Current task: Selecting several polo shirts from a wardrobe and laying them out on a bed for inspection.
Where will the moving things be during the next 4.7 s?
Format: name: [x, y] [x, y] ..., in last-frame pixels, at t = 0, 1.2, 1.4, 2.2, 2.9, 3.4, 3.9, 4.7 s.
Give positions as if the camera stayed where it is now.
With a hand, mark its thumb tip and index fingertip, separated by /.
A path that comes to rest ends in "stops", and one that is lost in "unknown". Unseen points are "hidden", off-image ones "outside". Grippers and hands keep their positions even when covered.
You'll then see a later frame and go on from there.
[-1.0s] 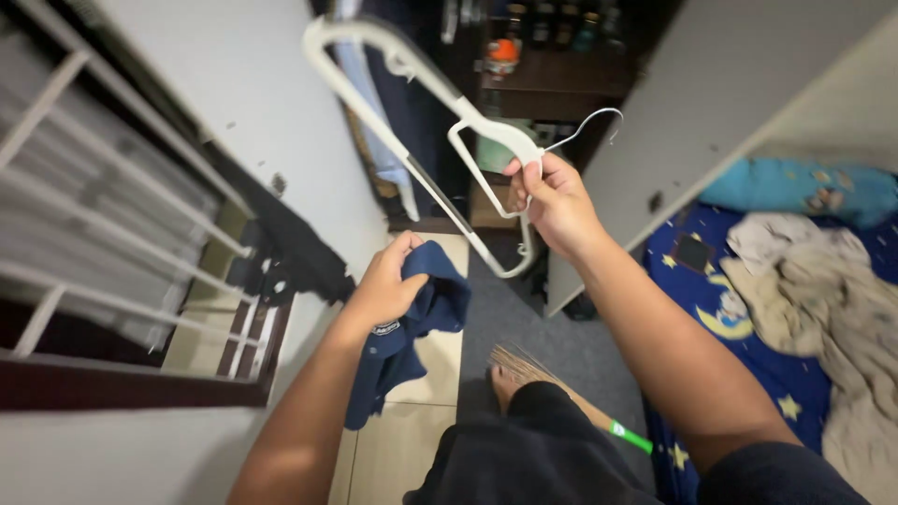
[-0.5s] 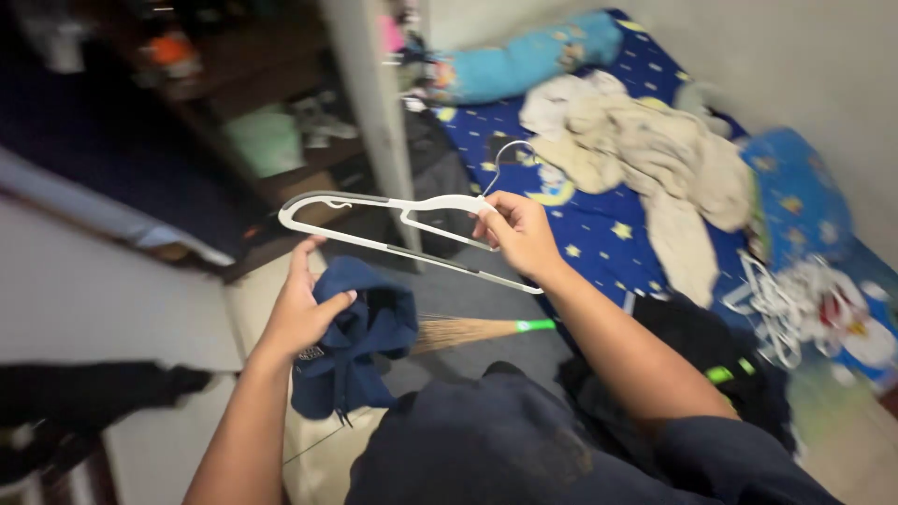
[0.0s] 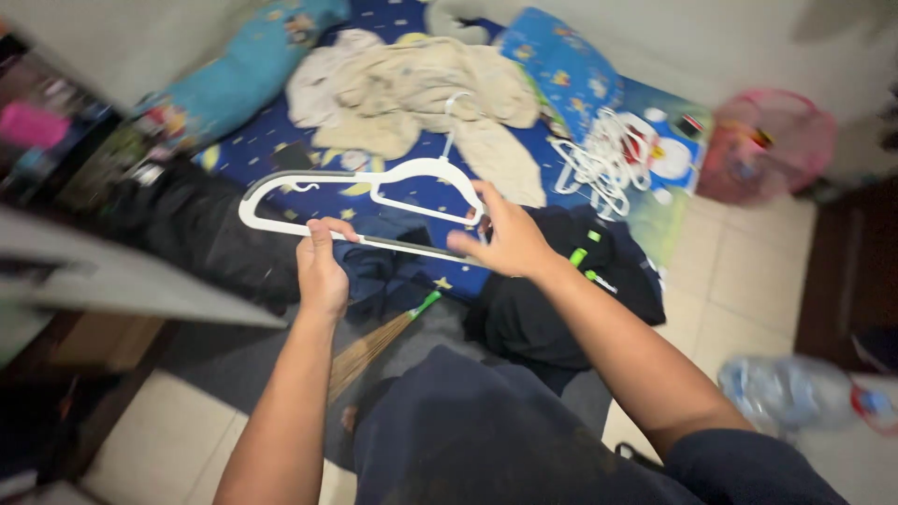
navy blue collared shirt: [384, 269] [485, 214] [498, 208] [567, 243] [528, 213] [538, 222] [585, 245] [550, 347]
left hand: [310, 222]/[352, 241] [476, 214]/[493, 178] [485, 210]/[508, 175] [514, 139]/[512, 122] [525, 130]/[513, 117] [480, 166]/[467, 106] [521, 162]/[514, 152] [491, 241]/[497, 230]
right hand: [450, 245]/[464, 190] [514, 248]/[515, 197] [523, 230]/[547, 175] [684, 216]/[655, 210] [607, 282]/[600, 276] [642, 231]/[666, 217] [750, 202]/[758, 207] [727, 301]/[723, 296]

